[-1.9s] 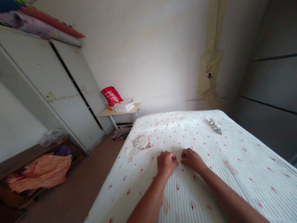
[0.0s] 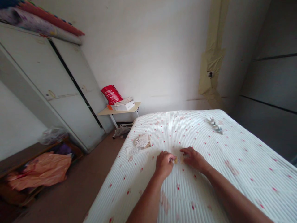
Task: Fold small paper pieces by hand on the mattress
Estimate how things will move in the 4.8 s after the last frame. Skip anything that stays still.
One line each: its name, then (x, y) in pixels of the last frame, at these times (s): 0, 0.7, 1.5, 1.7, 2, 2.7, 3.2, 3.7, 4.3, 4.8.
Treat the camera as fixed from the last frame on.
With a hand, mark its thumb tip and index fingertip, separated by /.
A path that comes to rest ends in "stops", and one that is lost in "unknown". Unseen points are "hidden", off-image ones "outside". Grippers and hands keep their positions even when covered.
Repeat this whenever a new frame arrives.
left hand: (170, 161)/(175, 160) (172, 161)/(174, 157) (172, 158)/(172, 158) (173, 156)/(172, 157) (173, 154)/(171, 155) (175, 157)/(176, 152) (170, 158)/(174, 157) (169, 166)/(174, 163) (169, 163)/(175, 159) (168, 160)/(172, 155)
right hand: (186, 159)/(181, 153) (183, 162)/(179, 157) (181, 156)/(180, 159) (179, 156)/(180, 159) (177, 158)/(178, 160) (180, 152)/(182, 160) (184, 159)/(180, 160) (185, 162)/(179, 162) (184, 157)/(181, 157) (181, 156)/(182, 144)

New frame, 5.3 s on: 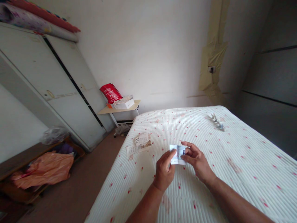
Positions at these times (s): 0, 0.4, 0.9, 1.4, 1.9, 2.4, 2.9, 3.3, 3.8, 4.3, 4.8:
small printed paper square: (178, 154) (178, 154) (175, 156) (174, 156) (173, 159) (175, 161) (177, 158) stops
left hand: (171, 161)/(177, 151) (170, 159)/(171, 148) (171, 154)/(172, 159) (170, 152)/(172, 155) (168, 153)/(170, 154) (169, 166)/(174, 165) (172, 159)/(171, 163) (171, 155)/(169, 158) (171, 156)/(169, 158) (171, 156)/(171, 157) (172, 158)/(171, 157)
right hand: (183, 156)/(182, 144) (183, 155)/(182, 145) (181, 158)/(180, 148) (182, 159)/(179, 154) (179, 161)/(176, 161) (180, 165)/(178, 166) (182, 157)/(183, 162) (182, 155)/(184, 159) (182, 155)/(184, 158) (182, 155)/(182, 157) (177, 155)/(181, 157)

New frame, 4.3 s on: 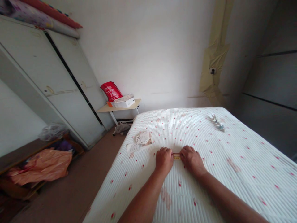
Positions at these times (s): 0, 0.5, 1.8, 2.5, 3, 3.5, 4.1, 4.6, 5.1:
left hand: (172, 155)/(172, 156) (173, 157)/(172, 156) (171, 158)/(171, 156) (172, 158)/(171, 156) (166, 158)/(169, 155) (173, 157)/(173, 157) (170, 158)/(172, 156) stops

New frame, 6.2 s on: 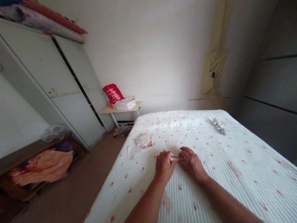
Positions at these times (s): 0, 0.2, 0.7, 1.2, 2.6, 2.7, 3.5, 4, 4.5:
left hand: (171, 162)/(174, 157) (171, 163)/(175, 158) (171, 161)/(174, 161) (170, 158)/(173, 157) (175, 159)/(175, 162) (176, 158)/(176, 163) (177, 159)/(175, 164) (177, 160)/(175, 165) (179, 164)/(177, 164)
right hand: (183, 160)/(179, 156) (183, 161)/(177, 157) (181, 161)/(182, 164) (182, 156)/(182, 158) (180, 159)/(181, 161) stops

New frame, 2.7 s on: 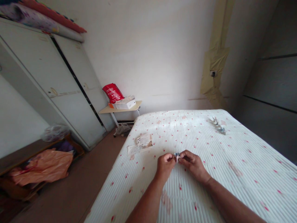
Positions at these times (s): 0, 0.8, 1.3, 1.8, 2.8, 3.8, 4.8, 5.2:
left hand: (176, 158)/(176, 162) (177, 159)/(175, 164) (177, 159)/(175, 164) (179, 164)/(177, 164) (176, 162)/(175, 164) (173, 164)/(174, 153) (178, 170)/(181, 167) (178, 170)/(182, 168)

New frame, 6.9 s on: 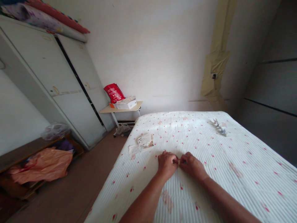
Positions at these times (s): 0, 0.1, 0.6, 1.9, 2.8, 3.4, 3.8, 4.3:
left hand: (177, 163)/(179, 164) (176, 163)/(179, 163) (175, 163)/(179, 163) (173, 165)/(177, 155) (174, 163)/(177, 163) (176, 163)/(178, 166) (174, 160)/(176, 162) (174, 160)/(176, 162)
right hand: (183, 163)/(182, 165) (183, 163)/(182, 165) (182, 163)/(182, 164) (183, 163)/(180, 161) (179, 160)/(181, 163) stops

